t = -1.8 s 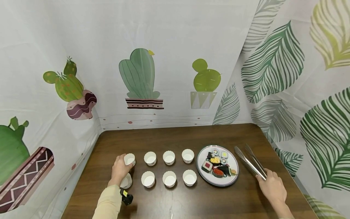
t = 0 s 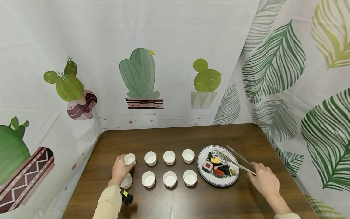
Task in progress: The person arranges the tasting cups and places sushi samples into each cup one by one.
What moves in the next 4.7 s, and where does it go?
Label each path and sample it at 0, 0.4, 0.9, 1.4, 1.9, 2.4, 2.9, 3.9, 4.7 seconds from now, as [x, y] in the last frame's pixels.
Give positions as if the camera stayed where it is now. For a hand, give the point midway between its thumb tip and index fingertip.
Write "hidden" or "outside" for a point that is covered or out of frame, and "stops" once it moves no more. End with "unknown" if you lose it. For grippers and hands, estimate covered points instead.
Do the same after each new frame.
metal serving tongs: [240, 161] [238, 159] [239, 160] [242, 161] [241, 162] [241, 161] [237, 158] [219, 151] [202, 146]
sushi roll with yellow-green center: [225, 155] [225, 155] [226, 154] [226, 155] [226, 155] [226, 154] [222, 150] [203, 146] [186, 143]
right hand: [253, 170] [252, 167] [253, 167] [255, 168] [255, 168] [255, 166] [251, 164] [232, 156] [214, 150]

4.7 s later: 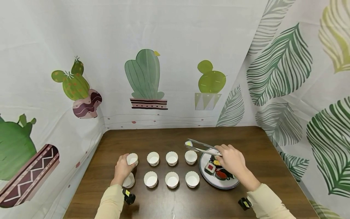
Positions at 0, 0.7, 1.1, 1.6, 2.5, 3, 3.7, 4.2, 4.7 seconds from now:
metal serving tongs: [205, 148] [188, 149] [176, 150] [166, 151] [149, 154] [145, 155] [145, 155] [148, 153] [155, 154]
sushi roll with yellow-green center: [189, 144] [172, 146] [161, 148] [151, 150] [135, 154] [132, 156] [133, 161] stops
right hand: [217, 152] [199, 152] [188, 152] [177, 152] [161, 155] [157, 156] [157, 156] [160, 155] [168, 156]

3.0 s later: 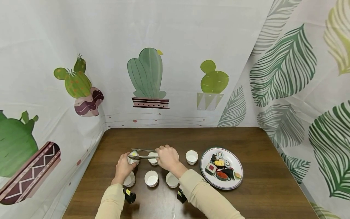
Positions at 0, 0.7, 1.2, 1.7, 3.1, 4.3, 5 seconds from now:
metal serving tongs: [146, 155] [146, 154] [149, 153] [156, 154] [203, 156] [236, 158] [234, 159]
right hand: [158, 155] [158, 155] [161, 154] [169, 155] [217, 161] [249, 166] [248, 168]

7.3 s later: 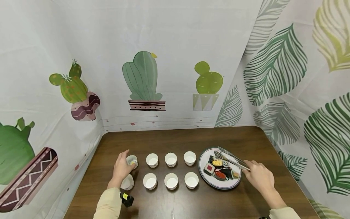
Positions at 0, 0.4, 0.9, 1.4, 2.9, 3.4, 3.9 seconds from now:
metal serving tongs: [232, 158] [232, 157] [231, 157] [230, 156] [211, 150] [201, 149] [189, 151]
white sushi roll with pink center: [218, 153] [218, 152] [216, 150] [215, 150] [196, 144] [186, 145] [175, 147]
left hand: [132, 157] [139, 154] [148, 156] [151, 158] stops
right hand: [246, 166] [246, 165] [245, 164] [244, 163] [225, 156] [214, 154] [202, 155]

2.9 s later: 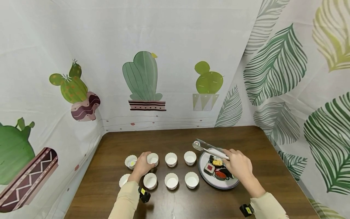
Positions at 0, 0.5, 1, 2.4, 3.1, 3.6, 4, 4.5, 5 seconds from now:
metal serving tongs: [212, 150] [201, 149] [189, 151] [166, 156] [165, 157] [165, 156] [166, 158] [171, 156] [188, 154]
white sushi roll with pink center: [196, 144] [186, 144] [175, 147] [153, 156] [153, 157] [153, 161] stops
right hand: [225, 155] [215, 154] [202, 155] [179, 159] [177, 159] [178, 159] [179, 160] [183, 159] [200, 158]

